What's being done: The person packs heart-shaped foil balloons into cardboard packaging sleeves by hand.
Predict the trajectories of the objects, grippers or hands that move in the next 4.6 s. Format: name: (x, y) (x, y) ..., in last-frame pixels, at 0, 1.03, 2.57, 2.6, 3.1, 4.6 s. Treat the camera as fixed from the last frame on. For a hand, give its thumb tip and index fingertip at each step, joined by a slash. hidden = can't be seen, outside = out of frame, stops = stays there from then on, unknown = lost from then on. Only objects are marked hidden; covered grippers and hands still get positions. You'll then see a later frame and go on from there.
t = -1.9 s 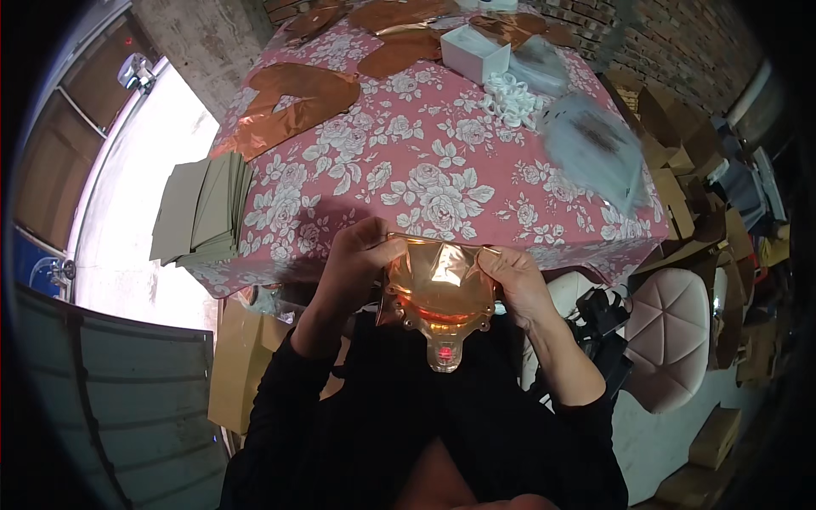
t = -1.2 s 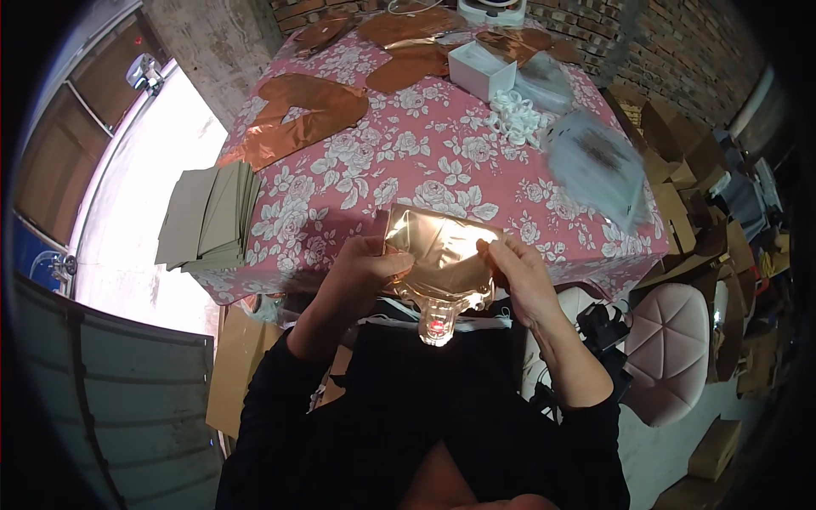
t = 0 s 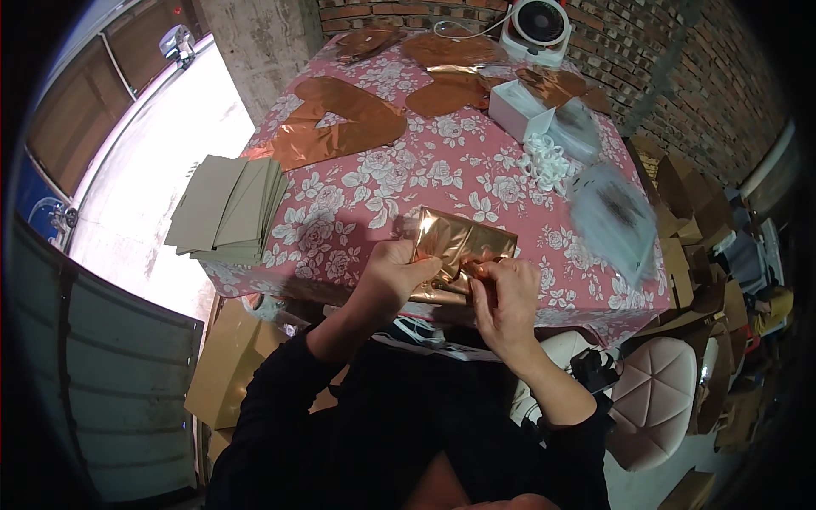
folded copper foil balloon: (462, 252) (441, 238) (549, 259) (549, 260) (554, 260) (563, 260)
cardboard backing card: (208, 203) (208, 203) (205, 201) (206, 200) (327, 152) (464, 126)
left hand: (436, 263)/(445, 265) (419, 240)/(425, 234) (220, 193)/(212, 189) (217, 193)/(213, 194) (321, 181)/(319, 173) (483, 353)/(533, 410)
right hand: (475, 287)/(480, 271) (481, 267)/(468, 243) (572, 257)/(564, 256) (573, 257)/(565, 256) (575, 259)/(564, 256) (587, 259)/(574, 254)

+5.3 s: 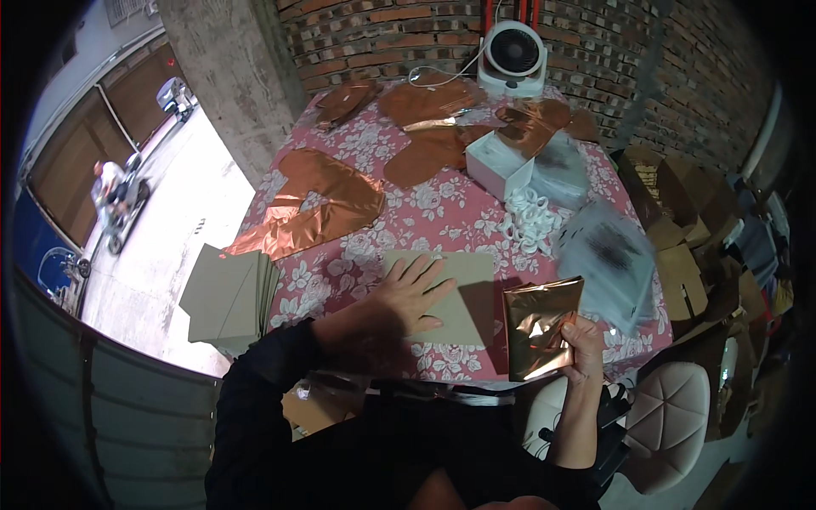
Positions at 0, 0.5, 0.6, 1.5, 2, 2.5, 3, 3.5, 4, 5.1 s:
folded copper foil balloon: (541, 328) (532, 336) (528, 336) (531, 335) (539, 319) (444, 301) stops
small white ribbon coil: hidden hidden hidden (508, 207) (431, 303) hidden hidden hidden hidden hidden
left hand: (436, 325)/(450, 280) (482, 241)/(480, 241) (497, 226)/(497, 227) (512, 212)/(504, 216) (423, 301)/(413, 304) (418, 303)/(413, 250) (436, 330)/(432, 259) (439, 331)/(438, 264) (437, 328)/(435, 258) (430, 336)/(450, 273)
right hand: (567, 326)/(554, 321) (562, 331)/(551, 327) (560, 332)/(549, 327) (561, 333)/(545, 324) (566, 312)/(557, 306) (450, 279)/(445, 279) (451, 269)/(453, 268) (439, 331)/(449, 274) (445, 342)/(455, 280) (497, 329)/(486, 301)

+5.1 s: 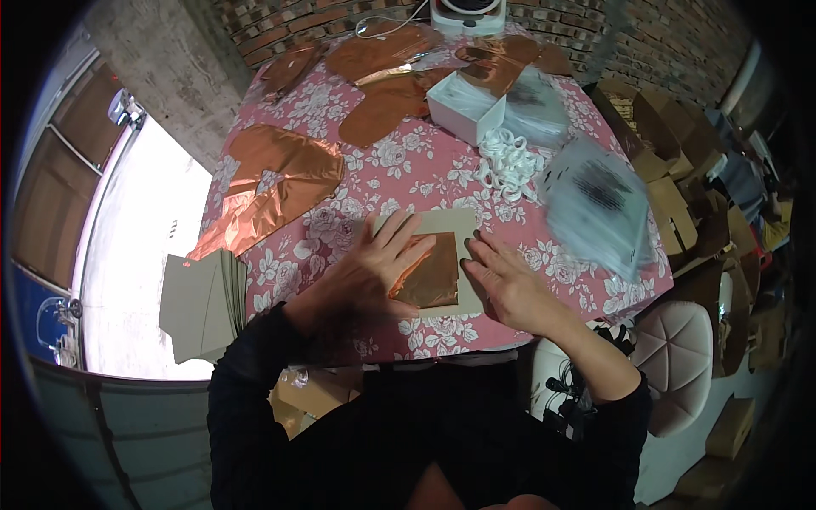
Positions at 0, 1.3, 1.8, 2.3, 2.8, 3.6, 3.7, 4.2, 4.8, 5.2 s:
folded copper foil balloon: (420, 270) (418, 272) (416, 275) (415, 273) (414, 272) (414, 273) (414, 272) (417, 275) (422, 285) (458, 339)
cardboard backing card: (423, 264) (423, 264) (423, 264) (423, 264) (423, 264) (423, 264) (423, 264) (423, 264) (424, 273) (461, 328)
left hand: (417, 309)/(427, 236) (427, 326)/(447, 261) (426, 325)/(443, 260) (427, 323)/(445, 263) (427, 320)/(443, 274) (418, 322)/(448, 279) (421, 321)/(449, 278) (424, 328)/(448, 279) (425, 335)/(451, 289) (464, 392)/(496, 346)
right hand: (488, 290)/(471, 262) (471, 281)/(454, 264) (462, 258)/(453, 243) (461, 256)/(448, 242) (459, 260)/(458, 250) (464, 248)/(461, 230) (450, 272)/(449, 229) (439, 311)/(452, 243) (488, 384)/(469, 380) (502, 362)/(472, 359)

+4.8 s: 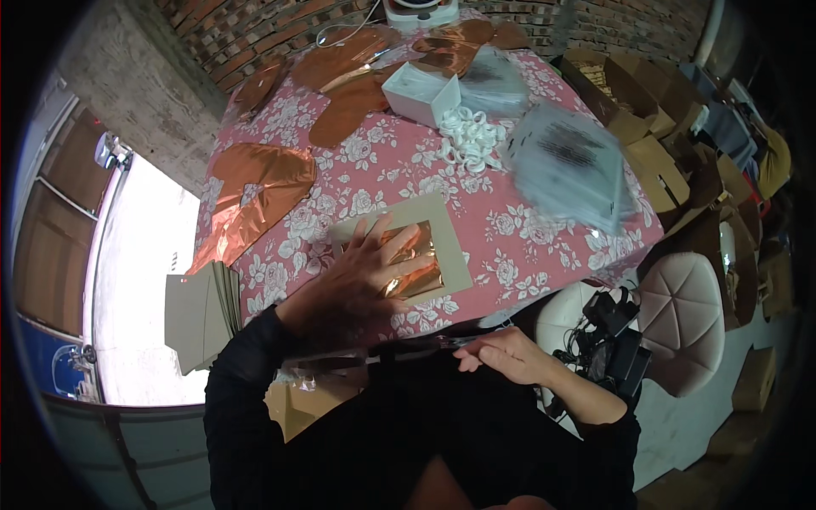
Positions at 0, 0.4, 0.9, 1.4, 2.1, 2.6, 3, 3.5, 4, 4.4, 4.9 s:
folded copper foil balloon: (398, 264) (443, 314) (443, 317) (444, 316) (440, 319) (438, 320) (481, 299) (605, 290) (617, 280) (627, 283) (643, 282)
cardboard backing card: (400, 254) (446, 305) (446, 308) (447, 308) (445, 309) (445, 309) (491, 288) (610, 279) (622, 268) (633, 270) (647, 268)
clear plastic bag: hidden hidden hidden hidden hidden hidden hidden (572, 163) (576, 163) (575, 170) (596, 163)
left hand: (408, 313)/(426, 264) (456, 367)/(481, 316) (459, 366)/(482, 311) (463, 363)/(481, 307) (468, 352)/(476, 293) (469, 345)/(470, 284) (476, 279)/(481, 237) (548, 181)/(560, 158) (554, 180)/(562, 167) (564, 167)/(564, 158) (552, 167)/(557, 148)
right hand: (478, 356)/(461, 355) (492, 333)/(463, 335) (497, 324)/(484, 310) (490, 323)/(484, 304) (487, 322)/(479, 309) (478, 323)/(468, 317) (525, 307)/(521, 283) (640, 295)/(633, 294) (644, 290)/(638, 288) (652, 299)/(644, 285) (659, 302)/(655, 278)

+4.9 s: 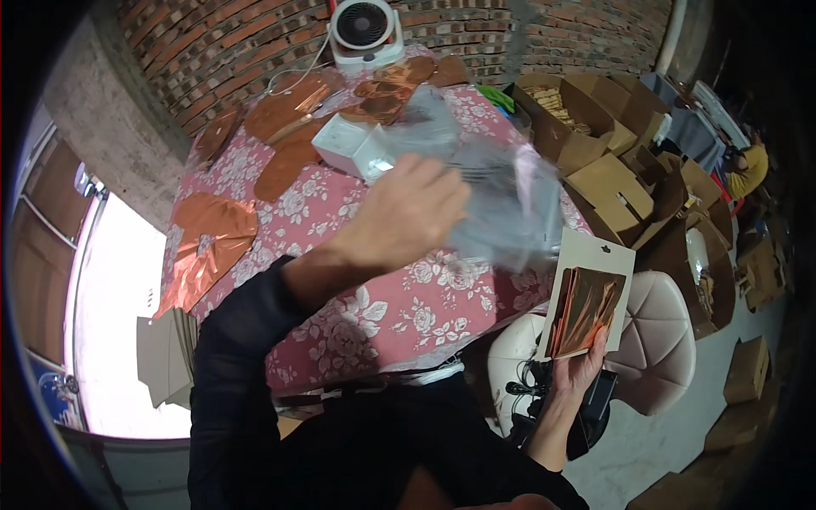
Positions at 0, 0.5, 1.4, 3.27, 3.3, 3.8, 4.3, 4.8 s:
folded copper foil balloon: (587, 312) (520, 299) (453, 318) (384, 358) (386, 358) (382, 359) (385, 344) (349, 388)
cardboard backing card: (588, 298) (517, 286) (453, 307) (387, 345) (389, 345) (384, 345) (383, 329) (351, 371)
clear plastic bag: (497, 208) (307, 287) (305, 289) (314, 319) (315, 319) (326, 315) (321, 312) (331, 339)
clear plastic bag: (497, 214) (297, 293) (276, 312) stops
left hand: (453, 216)/(454, 197) (290, 307)/(283, 304) (321, 311)/(310, 309) (348, 337)/(339, 332) (349, 338)/(340, 332) (341, 354)/(339, 347) (268, 320)/(263, 312) (295, 364)/(302, 361)
right hand: (605, 330)/(600, 306) (555, 311)/(545, 291) (494, 309)/(493, 287) (415, 337)/(409, 330) (413, 340)/(409, 328) (413, 351)/(407, 334) (421, 349)/(427, 318) (420, 392)/(408, 379)

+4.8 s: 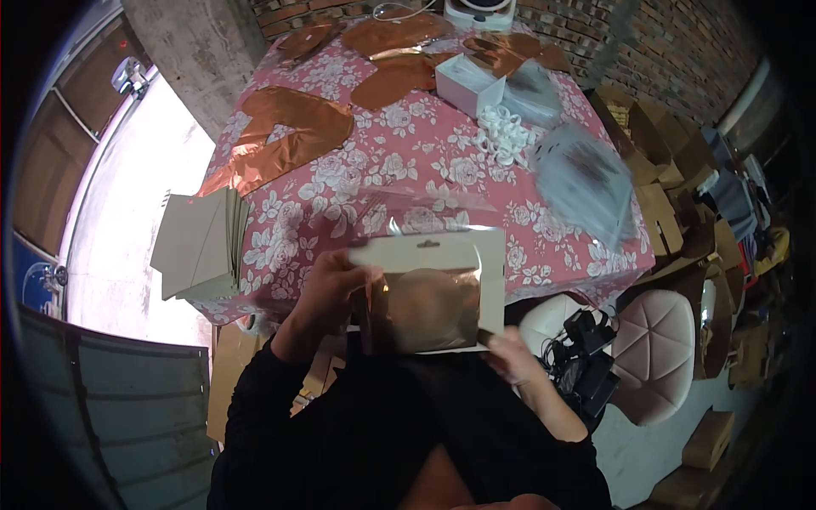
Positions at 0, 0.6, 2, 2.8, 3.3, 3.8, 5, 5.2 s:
folded copper foil balloon: (425, 310) (428, 339) (296, 238) (416, 216) (408, 214) (408, 221) stops
cardboard backing card: (432, 292) (435, 322) (299, 225) (418, 207) (414, 205) (412, 210) (418, 213) (421, 214)
clear plastic bag: (428, 252) (434, 315) (299, 225) (418, 207) (413, 207) (411, 214) (417, 218) (420, 218)
clear plastic bag: (386, 209) (386, 209) (413, 230) (662, 133) (579, 177) stops
left hand: (377, 272)/(384, 270) (385, 305)/(395, 299) (292, 290)/(285, 275) (380, 232)/(386, 236) (359, 232)/(366, 228) (373, 264)/(364, 223) (411, 264)/(416, 213) (413, 270)/(418, 220)
right hand: (494, 328)/(476, 316) (480, 294)/(471, 285) (411, 301)/(404, 238) (676, 184)/(679, 162) (583, 190)/(598, 173) (439, 256)/(429, 221) (437, 302)/(423, 277) (439, 307)/(424, 284)

